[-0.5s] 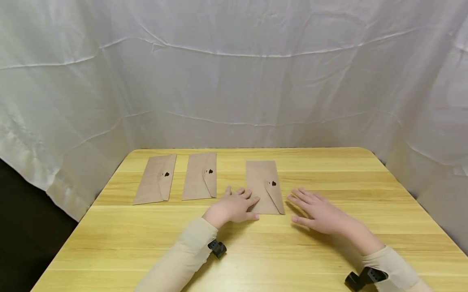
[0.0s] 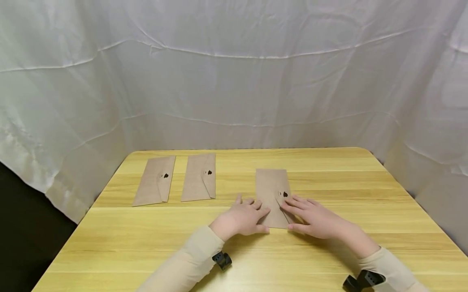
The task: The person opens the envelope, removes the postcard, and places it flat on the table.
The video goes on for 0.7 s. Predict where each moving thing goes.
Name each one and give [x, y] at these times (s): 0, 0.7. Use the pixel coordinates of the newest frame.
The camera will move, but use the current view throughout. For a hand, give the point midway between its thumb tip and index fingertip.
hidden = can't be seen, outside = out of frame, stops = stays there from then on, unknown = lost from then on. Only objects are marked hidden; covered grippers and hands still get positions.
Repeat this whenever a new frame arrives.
brown paper envelope: [273, 198] [282, 203]
left hand: [272, 219] [282, 225]

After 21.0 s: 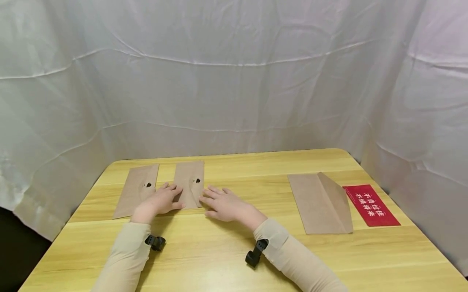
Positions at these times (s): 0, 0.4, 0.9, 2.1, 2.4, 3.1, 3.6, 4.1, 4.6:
brown paper envelope: [189, 185] [195, 186] [202, 190] [230, 205] [232, 207] [232, 207] [234, 207] stops
left hand: [185, 197] [191, 198] [199, 201] [226, 220] [228, 222] [228, 222] [228, 222] [228, 222] [233, 223]

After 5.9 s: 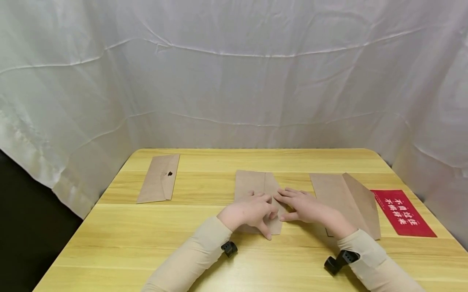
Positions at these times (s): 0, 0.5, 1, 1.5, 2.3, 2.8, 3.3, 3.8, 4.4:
white postcard: hidden hidden hidden hidden hidden hidden [265, 187] [265, 188] [271, 198]
right hand: [279, 207] [279, 206] [279, 206] [279, 205] [274, 200] [273, 202] [274, 199] [273, 198] [277, 201]

